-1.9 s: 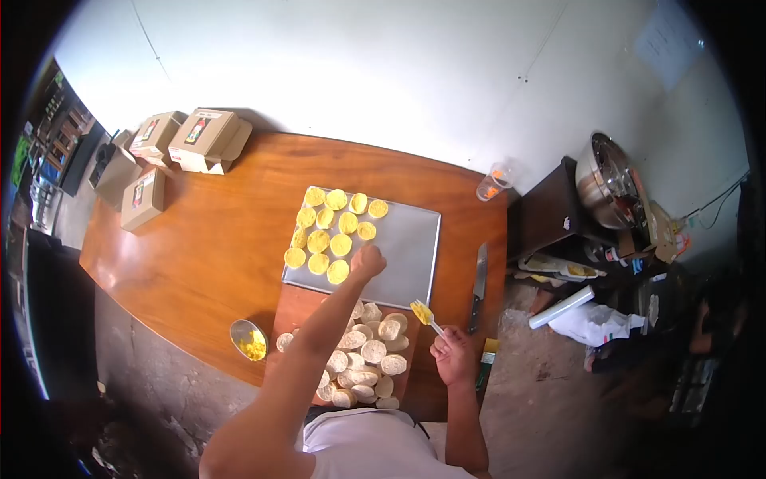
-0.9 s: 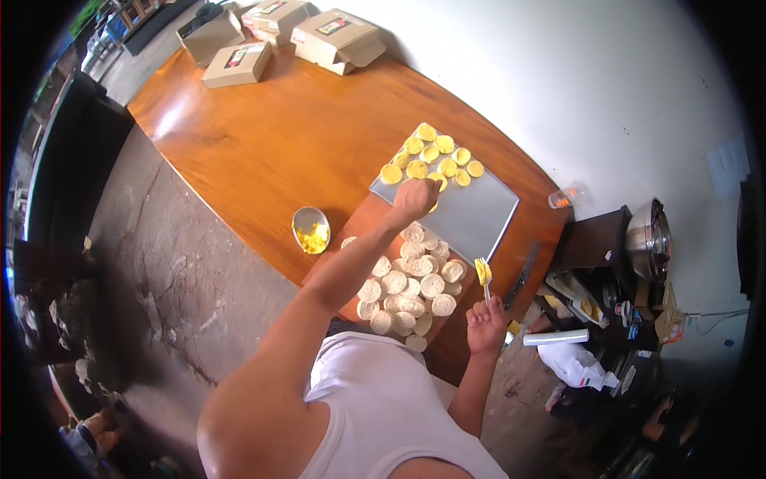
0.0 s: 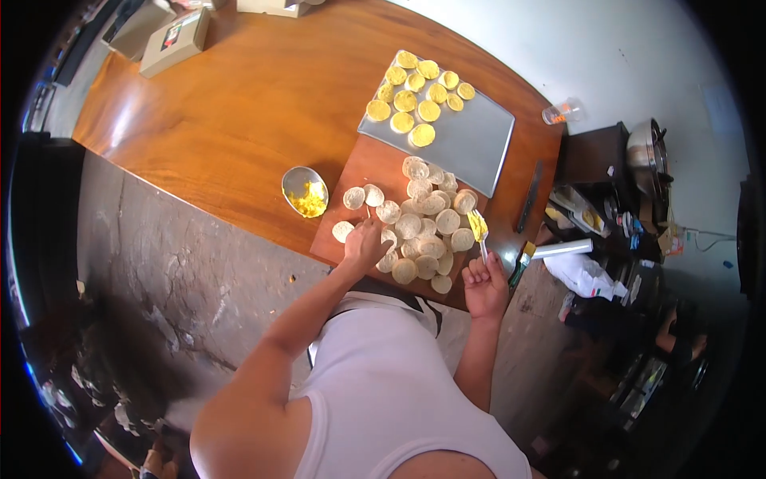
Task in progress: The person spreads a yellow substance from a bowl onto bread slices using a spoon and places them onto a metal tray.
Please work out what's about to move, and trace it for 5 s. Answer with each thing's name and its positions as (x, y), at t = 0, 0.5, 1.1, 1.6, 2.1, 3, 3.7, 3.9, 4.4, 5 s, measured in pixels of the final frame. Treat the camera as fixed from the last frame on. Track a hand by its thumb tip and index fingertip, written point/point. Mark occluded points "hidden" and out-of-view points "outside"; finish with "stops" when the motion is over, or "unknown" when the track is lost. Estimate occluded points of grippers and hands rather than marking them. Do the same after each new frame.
white plastic spoon: (481, 239) (491, 257) (435, 245) (351, 198) (351, 188) (380, 211) (315, 202) (315, 201) (312, 206) (322, 203)
round bread slice: (385, 241) (394, 235) (383, 236) (333, 186) (339, 171) (295, 180) (274, 214) (278, 215) (277, 215) (273, 204)
left hand: (390, 243)/(380, 229) (395, 247)/(384, 238) (378, 228)/(388, 222) (310, 164)/(345, 164) (309, 147)/(350, 148) (264, 165)/(300, 159) (252, 204)/(272, 200) (256, 204)/(277, 200) (255, 203)/(277, 199) (255, 200)/(273, 184)
right hand: (494, 256)/(487, 251) (504, 270)/(498, 267) (452, 247)/(444, 245) (368, 217)/(367, 206) (367, 217)/(368, 204) (403, 222)/(399, 218) (329, 197)/(330, 198) (328, 197)/(329, 201) (325, 199)/(324, 202) (350, 208)/(342, 210)

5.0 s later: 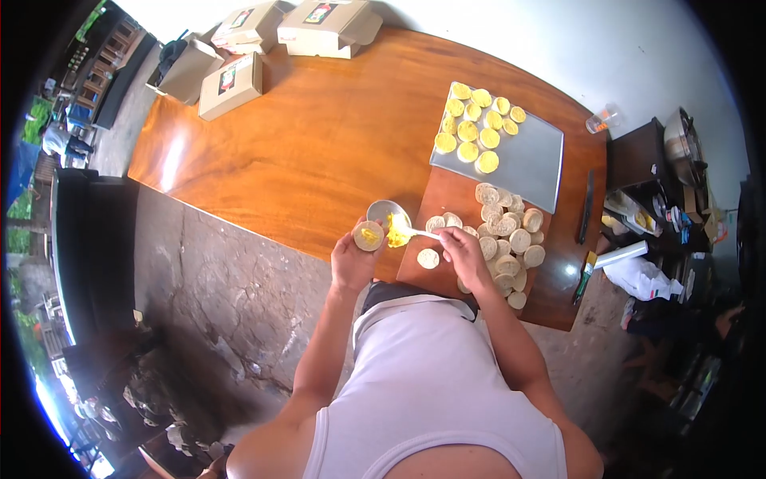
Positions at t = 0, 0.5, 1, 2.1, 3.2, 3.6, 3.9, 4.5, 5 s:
white plastic spoon: (415, 232) (444, 230) (463, 239) (469, 233) (480, 225) (475, 228) (467, 239) (472, 230) (464, 239)
round bread slice: (367, 236) (417, 216) (425, 212) (439, 216) (446, 213) (451, 218) stops
left hand: (350, 233)/(366, 218) (397, 213)/(417, 200) (408, 207)/(425, 192) (418, 210)/(435, 194) (427, 208)/(445, 192) (432, 212)/(449, 196) (435, 218)/(449, 199) (435, 224)/(445, 204) (442, 230)/(447, 206)
right hand: (442, 235)/(434, 237) (464, 252)/(461, 236) (488, 255)/(480, 245) (499, 250)/(486, 243) (509, 247)/(500, 237) (500, 246)/(492, 236) (491, 254)/(483, 244) (494, 250)/(490, 239) (489, 255)/(480, 245)

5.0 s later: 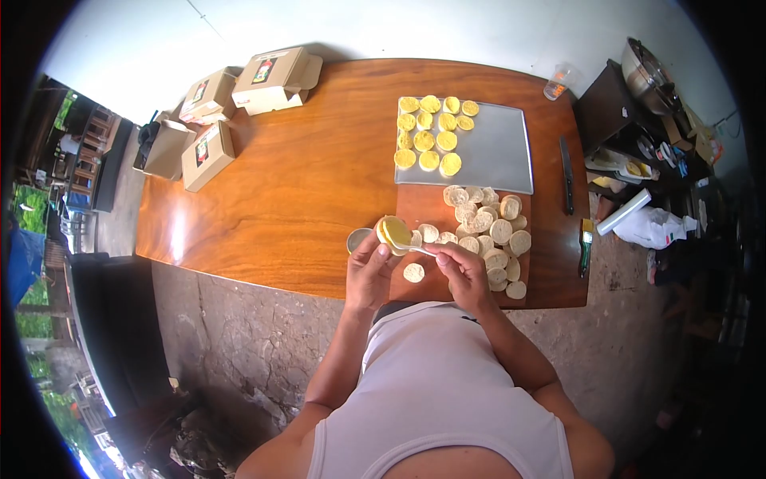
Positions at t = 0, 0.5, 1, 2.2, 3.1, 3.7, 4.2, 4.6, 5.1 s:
white plastic spoon: (410, 248) (417, 237) (415, 248) (416, 248) (419, 245) (422, 254) (435, 238) (429, 247) (424, 242)
round bread slice: (394, 235) (400, 238) (391, 246) (401, 255) (402, 255) (400, 253) (407, 265) (403, 267) (406, 256)
left hand: (385, 245)/(389, 222) (385, 248)/(390, 223) (377, 255)/(380, 233) (382, 259)/(396, 239) (385, 258)/(399, 239) (382, 254)/(396, 238) (386, 270)/(407, 253) (387, 271)/(402, 251) (384, 249)/(408, 237)
right hand: (439, 257)/(428, 250) (448, 249)/(440, 240) (448, 252)/(439, 245) (453, 252)/(441, 244) (451, 254)/(442, 246) (455, 262)/(447, 253) (466, 238)/(451, 237) (461, 247)/(449, 249) (458, 248)/(447, 242)

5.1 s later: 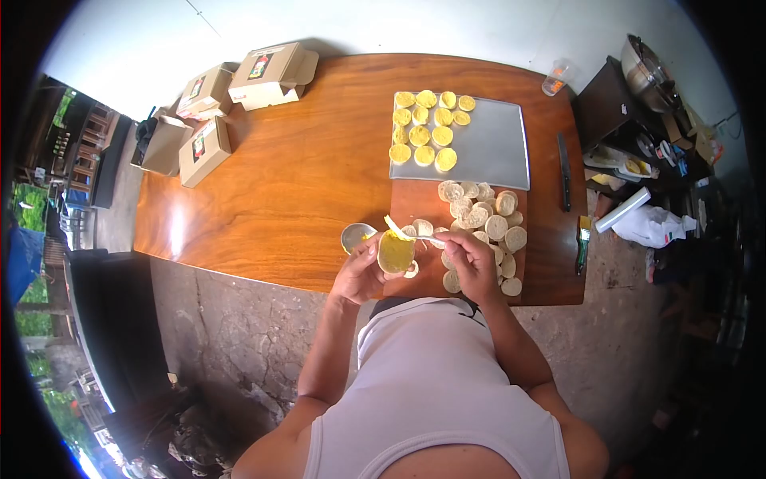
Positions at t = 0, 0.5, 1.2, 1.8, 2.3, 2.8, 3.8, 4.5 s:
round bread slice: (396, 251) (394, 241) (403, 248) (395, 236) (387, 232) (380, 234) (384, 231) (385, 221)
left hand: (373, 244)/(398, 232) (368, 232)/(397, 227) (381, 239)/(408, 229) (371, 233)/(395, 224) (364, 235)/(386, 214) (358, 238)/(377, 209) (372, 238)/(379, 208) (388, 236)/(371, 203)
right hand: (448, 243)/(438, 238) (443, 250)/(432, 246) (447, 244)/(436, 238) (443, 257)/(433, 249) (445, 256)/(436, 247) (461, 251)/(452, 242) (451, 250)/(439, 248) (435, 251)/(430, 255)

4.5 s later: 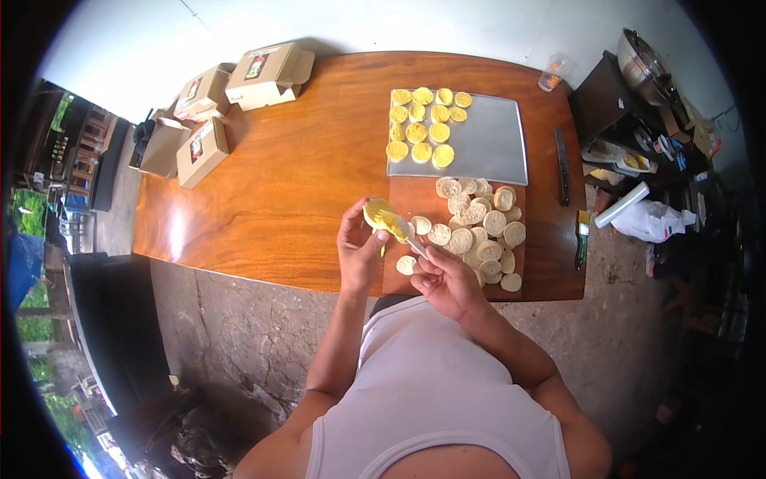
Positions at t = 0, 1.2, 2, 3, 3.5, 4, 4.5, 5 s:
white plastic spoon: (410, 239) (419, 241) (418, 242) (422, 235) (423, 248) (420, 243) (418, 257) (410, 255)
round bread slice: (382, 217) (381, 229) (382, 228) (383, 239) (384, 245) (390, 256) (392, 255) (389, 247)
left hand: (385, 232)/(368, 199) (367, 239)/(375, 207) (370, 239)/(376, 203) (354, 235)/(379, 221) (357, 235)/(381, 226) (371, 234)/(400, 234) (380, 237)/(402, 241) (375, 228)/(397, 232)
right hand: (433, 246)/(428, 250) (454, 244)/(442, 239) (449, 245)/(437, 239) (458, 240)/(449, 231) (463, 252)/(453, 242) (457, 237)/(445, 234) (451, 248)/(441, 247) (442, 255)/(430, 252)

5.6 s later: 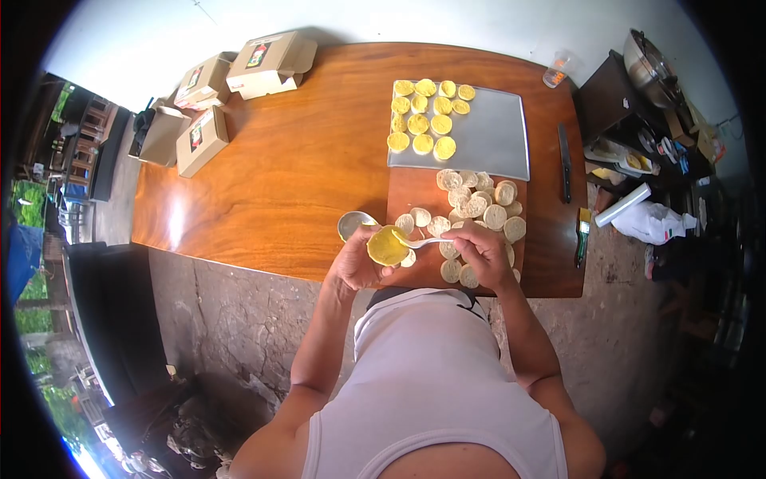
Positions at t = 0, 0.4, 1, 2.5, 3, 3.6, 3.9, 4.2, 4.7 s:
white plastic spoon: (423, 242) (415, 258) (422, 249) (418, 249) (417, 238) (438, 219) (432, 226) (433, 230) (428, 238)
round bread slice: (388, 245) (384, 243) (387, 245) (384, 237) (390, 221) (386, 228) (385, 231) (384, 226) (380, 222)
left hand: (372, 223)/(398, 231) (370, 223)/(393, 228) (373, 224)/(394, 230) (368, 218)/(392, 224) (375, 206)/(394, 207) (364, 217)/(394, 212) (364, 221)/(395, 215) (360, 219)/(388, 211) (359, 217)/(380, 200)

